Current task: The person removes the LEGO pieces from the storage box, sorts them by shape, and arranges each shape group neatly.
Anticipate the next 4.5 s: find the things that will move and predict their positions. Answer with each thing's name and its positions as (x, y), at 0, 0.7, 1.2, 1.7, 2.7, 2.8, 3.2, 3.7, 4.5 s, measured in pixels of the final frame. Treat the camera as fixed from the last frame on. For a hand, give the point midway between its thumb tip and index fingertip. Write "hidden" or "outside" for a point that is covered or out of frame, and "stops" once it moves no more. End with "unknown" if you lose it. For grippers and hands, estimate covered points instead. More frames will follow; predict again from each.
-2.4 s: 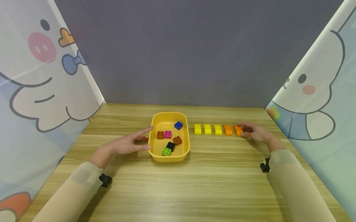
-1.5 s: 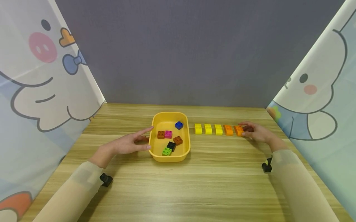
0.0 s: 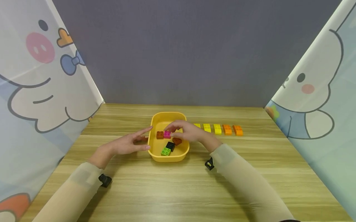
black square LEGO brick: (170, 146) (170, 145) (168, 144) (169, 134) (199, 134) (199, 136) stops
right hand: (166, 134) (167, 147) (165, 146) (166, 137) (199, 136) (199, 137) (198, 141) (199, 140) (197, 131)

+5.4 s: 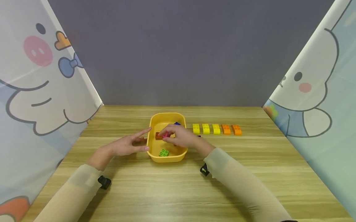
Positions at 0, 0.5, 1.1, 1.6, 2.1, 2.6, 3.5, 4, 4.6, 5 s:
lime green square LEGO brick: (164, 153) (163, 153) (162, 151) (163, 149) (162, 145) (166, 135) (206, 132) (210, 140) stops
right hand: (159, 140) (160, 155) (160, 155) (159, 153) (159, 148) (163, 138) (206, 134) (211, 141) (209, 142) (208, 140)

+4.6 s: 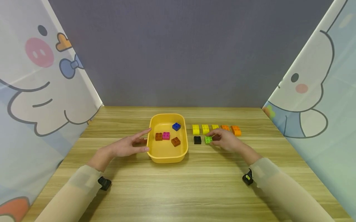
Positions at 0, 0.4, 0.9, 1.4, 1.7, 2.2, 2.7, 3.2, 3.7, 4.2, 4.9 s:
right hand: (209, 142) (208, 141) (208, 139) (196, 137) (186, 135) (170, 134) (162, 132) (162, 133) (163, 137) (163, 142) (161, 139)

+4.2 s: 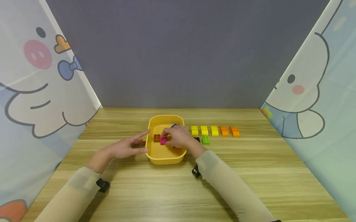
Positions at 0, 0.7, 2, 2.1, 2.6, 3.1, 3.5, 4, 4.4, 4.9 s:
pink square LEGO brick: (164, 141) (162, 137) (214, 132) (216, 134) (217, 141) stops
right hand: (161, 143) (160, 140) (216, 134) (218, 136) (219, 143) (219, 141) (219, 141) (219, 140) (214, 133) (187, 132)

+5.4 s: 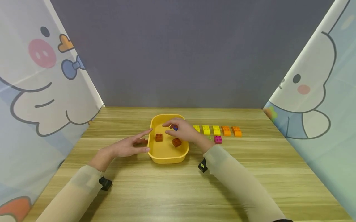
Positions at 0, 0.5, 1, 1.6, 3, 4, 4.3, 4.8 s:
brown square LEGO brick: (159, 138) (159, 138) (161, 138) (162, 139) (197, 123) (229, 140) stops
right hand: (162, 131) (159, 136) (160, 142) (162, 141) (197, 125) (231, 141) stops

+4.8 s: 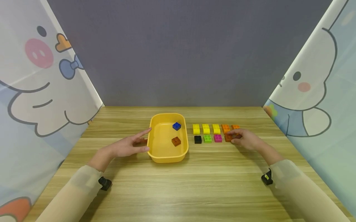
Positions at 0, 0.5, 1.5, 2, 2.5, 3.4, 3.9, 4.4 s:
brown square LEGO brick: (176, 141) (176, 141) (176, 141) (176, 141) (173, 144) (171, 145) (170, 145) (168, 136)
right hand: (231, 139) (232, 135) (177, 134) (170, 139) (169, 143) (168, 143) (168, 147) (167, 139)

